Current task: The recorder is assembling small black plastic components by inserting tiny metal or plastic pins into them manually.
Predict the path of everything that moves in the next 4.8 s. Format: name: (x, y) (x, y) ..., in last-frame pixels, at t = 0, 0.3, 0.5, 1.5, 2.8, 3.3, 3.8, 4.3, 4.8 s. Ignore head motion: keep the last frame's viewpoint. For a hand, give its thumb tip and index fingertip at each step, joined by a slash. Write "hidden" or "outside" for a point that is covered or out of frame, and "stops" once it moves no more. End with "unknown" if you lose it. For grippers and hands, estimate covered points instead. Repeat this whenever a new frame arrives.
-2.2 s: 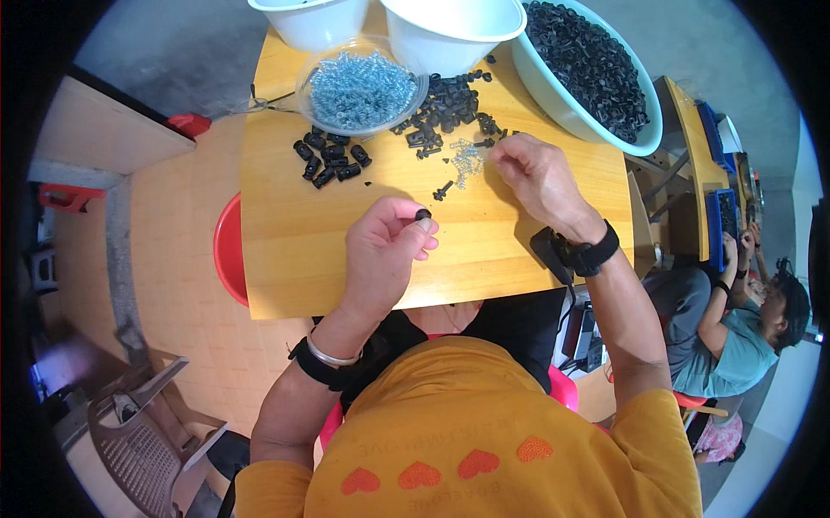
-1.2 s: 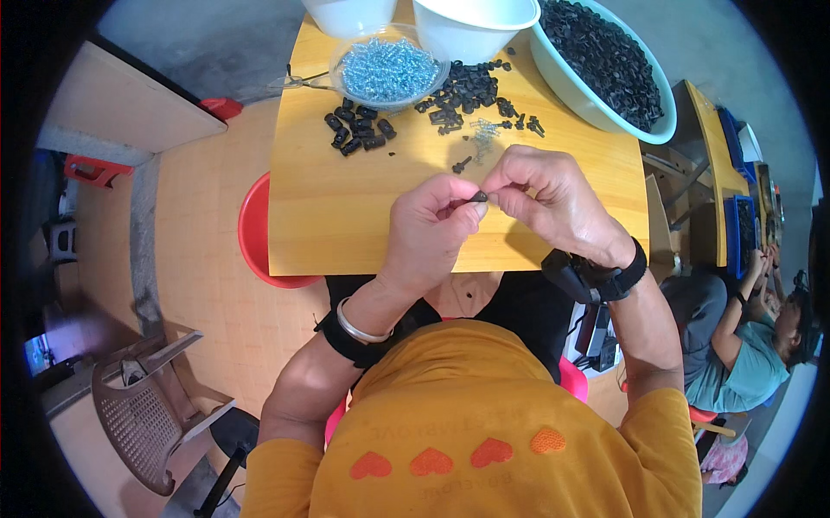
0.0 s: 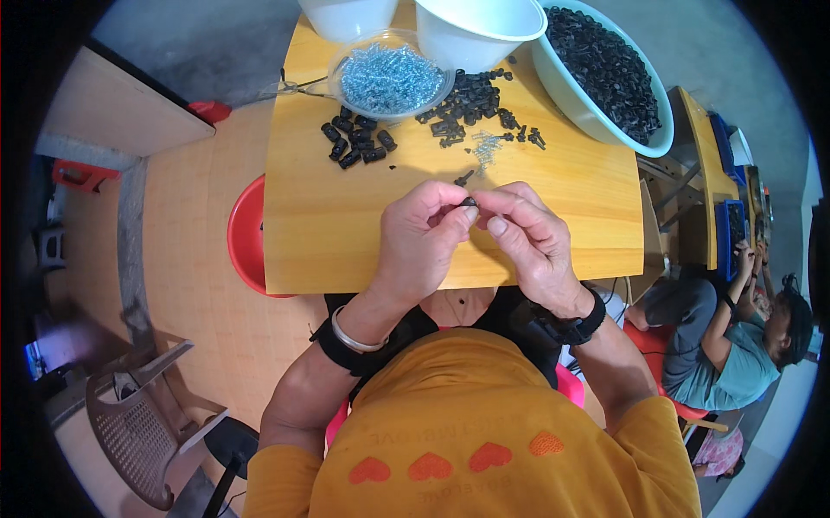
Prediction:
black plastic cord-lock housing: (468, 202) (476, 210) (479, 216) (435, 192) (493, 219) (494, 216) (494, 217) (494, 224) (496, 230)
left hand: (468, 211)/(469, 202) (476, 222)/(477, 213) (480, 230)/(483, 222) (437, 196)/(438, 194) (487, 228)/(491, 215) (489, 225)/(492, 216) (488, 227)/(490, 218) (488, 231)/(491, 225) (495, 239)/(495, 229)
right hand: (494, 223)/(479, 202) (495, 218)/(488, 210) (495, 215)/(492, 214) (490, 138)/(483, 136) (509, 222)/(504, 209) (509, 220)/(505, 208) (510, 219)/(506, 210) (509, 224)/(501, 214) (507, 229)/(500, 223)

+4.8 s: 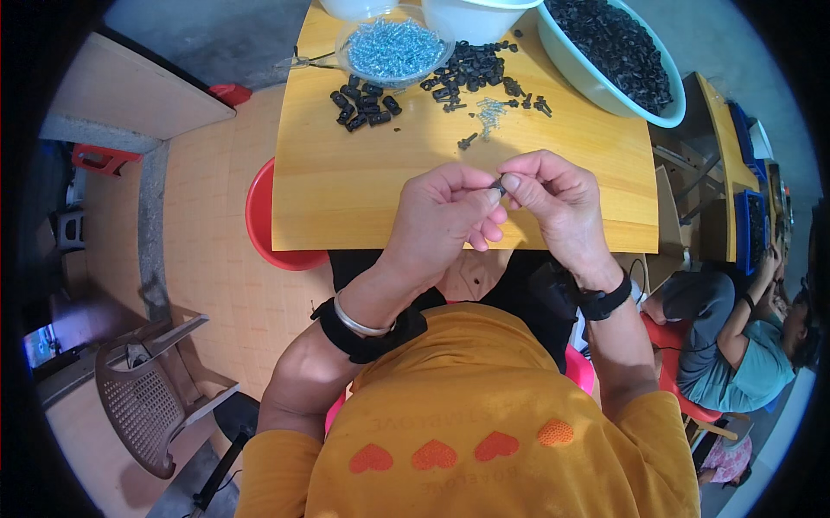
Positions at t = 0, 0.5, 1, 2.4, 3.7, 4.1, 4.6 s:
black plastic cord-lock housing: (498, 186) (493, 182) (488, 185) (357, 133) stops
left hand: (495, 192)/(497, 185) (485, 184)/(490, 187) (483, 188)/(488, 188) (338, 112)/(334, 104) (461, 125)/(458, 129) (457, 124)/(452, 134) (464, 111)/(462, 120)
right hand: (508, 182)/(501, 177) (493, 208)/(497, 178) (489, 203)/(492, 181) (512, 83)/(514, 82) (543, 103)/(537, 102) (508, 81)/(503, 76) (500, 106)/(499, 99)

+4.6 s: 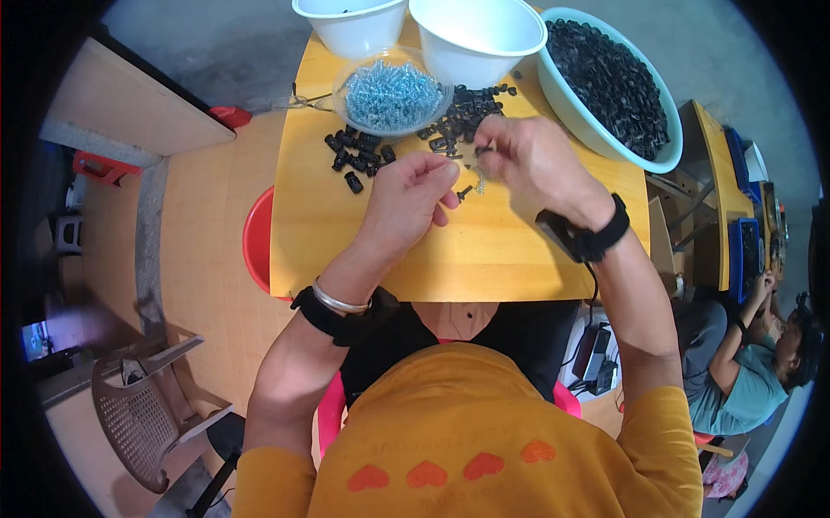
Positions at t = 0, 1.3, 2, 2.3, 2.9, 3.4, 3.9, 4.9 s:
black plastic cord-lock housing: (481, 152) (442, 216) (446, 213) (454, 208) (456, 211) (454, 204) (453, 206) (465, 228)
small metal spring: hidden hidden (493, 158) (485, 185) (508, 169) hidden hidden hidden
left hand: (458, 166)/(456, 173) (433, 217)/(443, 207) (440, 217)/(452, 205) (452, 213)/(456, 201) (455, 213)/(455, 203) (452, 210)/(454, 201) (454, 208)/(456, 200) (462, 235)/(470, 224)
right hand: (494, 158)/(494, 149) (513, 160)/(512, 156) (507, 161)/(507, 159) (505, 186)/(507, 184) (523, 171)/(524, 168) (528, 168)/(528, 165) (532, 172)/(531, 168) (476, 230)/(476, 228)

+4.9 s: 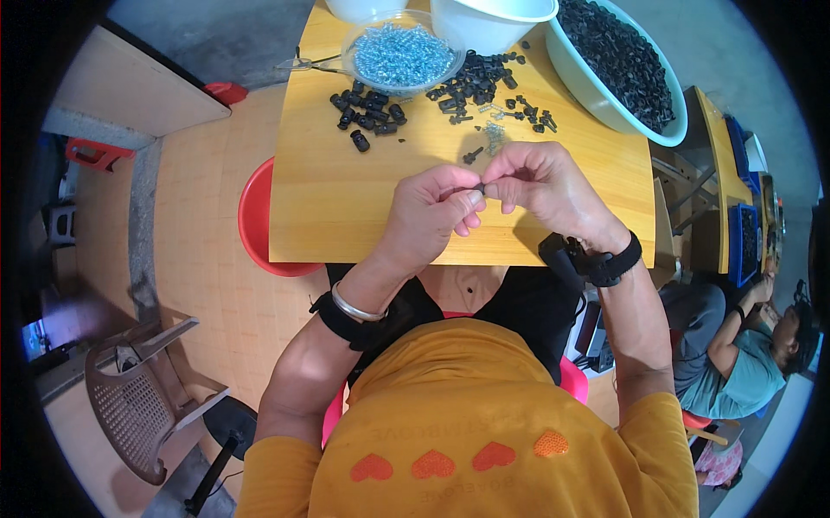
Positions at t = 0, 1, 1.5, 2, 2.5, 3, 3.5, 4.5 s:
black plastic cord-lock housing: (479, 189) (489, 193) (491, 196) (491, 202) (470, 190) (463, 188) (465, 185) (476, 196)
black plastic plunger pin: hidden hidden hidden hidden hidden hidden (534, 120) (484, 205)
left hand: (475, 196)/(484, 186) (484, 199)/(491, 188) (486, 203)/(492, 191) (490, 208)/(496, 198) (470, 196)/(476, 190) (461, 190)/(466, 186) (463, 187)/(469, 185) (471, 200)/(482, 194)
right hand: (491, 190)/(491, 188) (506, 205)/(508, 198) (507, 211)/(508, 201) (502, 209)/(500, 202) (559, 194)/(554, 191) (564, 143)/(561, 136) (543, 132)/(544, 129) (497, 209)/(492, 203)

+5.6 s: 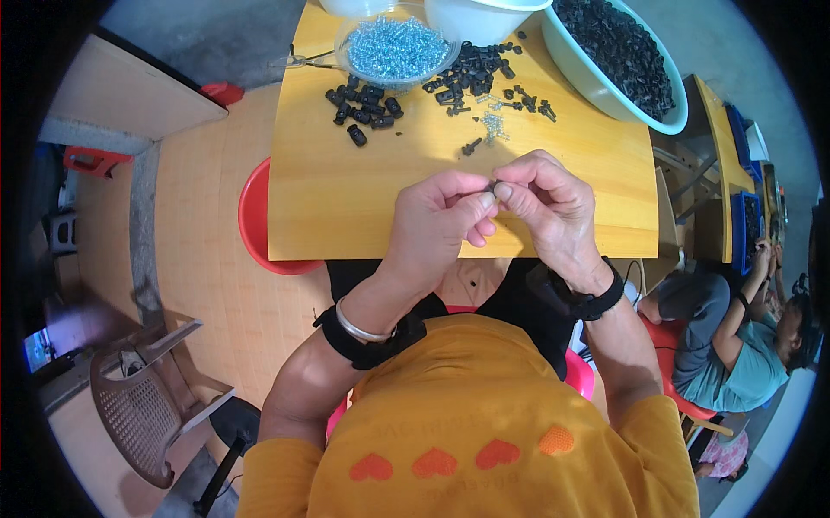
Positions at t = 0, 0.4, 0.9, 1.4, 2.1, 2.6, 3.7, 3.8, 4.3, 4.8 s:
left hand: (488, 194)/(496, 187) (480, 190)/(487, 187) (480, 194)/(486, 191) (477, 187)/(483, 184) (469, 187)/(474, 187) (467, 181)/(477, 183) (342, 129)/(337, 115) (345, 126)/(341, 113) (381, 125)/(384, 114) (477, 163)/(475, 131)
right hand: (504, 189)/(500, 180) (500, 192)/(491, 182) (496, 195)/(489, 183) (480, 208)/(487, 177) (473, 204)/(480, 178) (467, 207)/(476, 175) (521, 82)/(518, 78) (525, 70)/(524, 67) (514, 73)/(522, 70) (493, 159)/(475, 148)

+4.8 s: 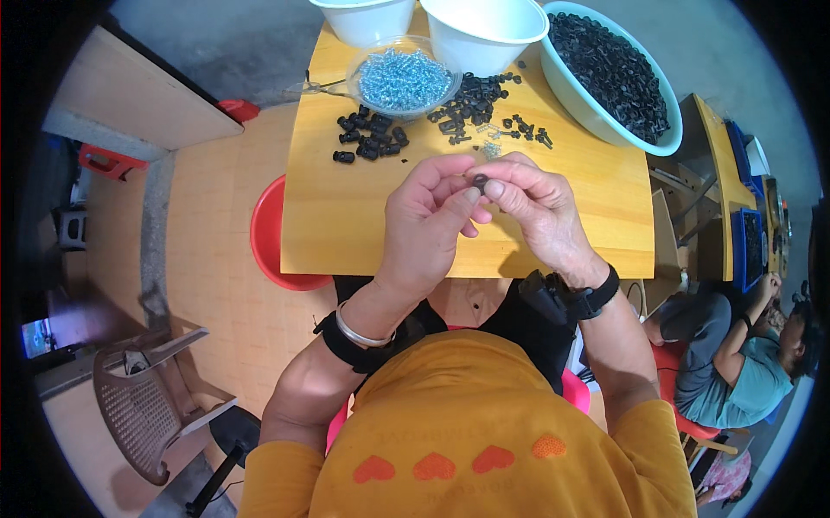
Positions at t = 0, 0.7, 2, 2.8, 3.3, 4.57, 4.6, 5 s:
black plastic cord-lock housing: (480, 181) (451, 191) (474, 200) (476, 211) (469, 191) (486, 214) (485, 214) (480, 207)
black plastic plunger pin: hidden hidden hidden hidden (509, 126) (492, 206) (491, 205) (485, 203)
left hand: (475, 193)/(474, 163) (449, 192)/(456, 184) (472, 207)/(474, 194) (478, 216)/(489, 212) (462, 193)/(472, 190) (485, 221)/(488, 214) (484, 222)/(488, 214) (476, 214)/(480, 210)
right hand: (489, 189)/(473, 179) (541, 134)/(538, 133) (492, 194)/(494, 196) (485, 200)/(489, 208) (521, 121)/(519, 122) (502, 215)/(502, 213) (502, 216)/(502, 213) (488, 232)/(492, 207)

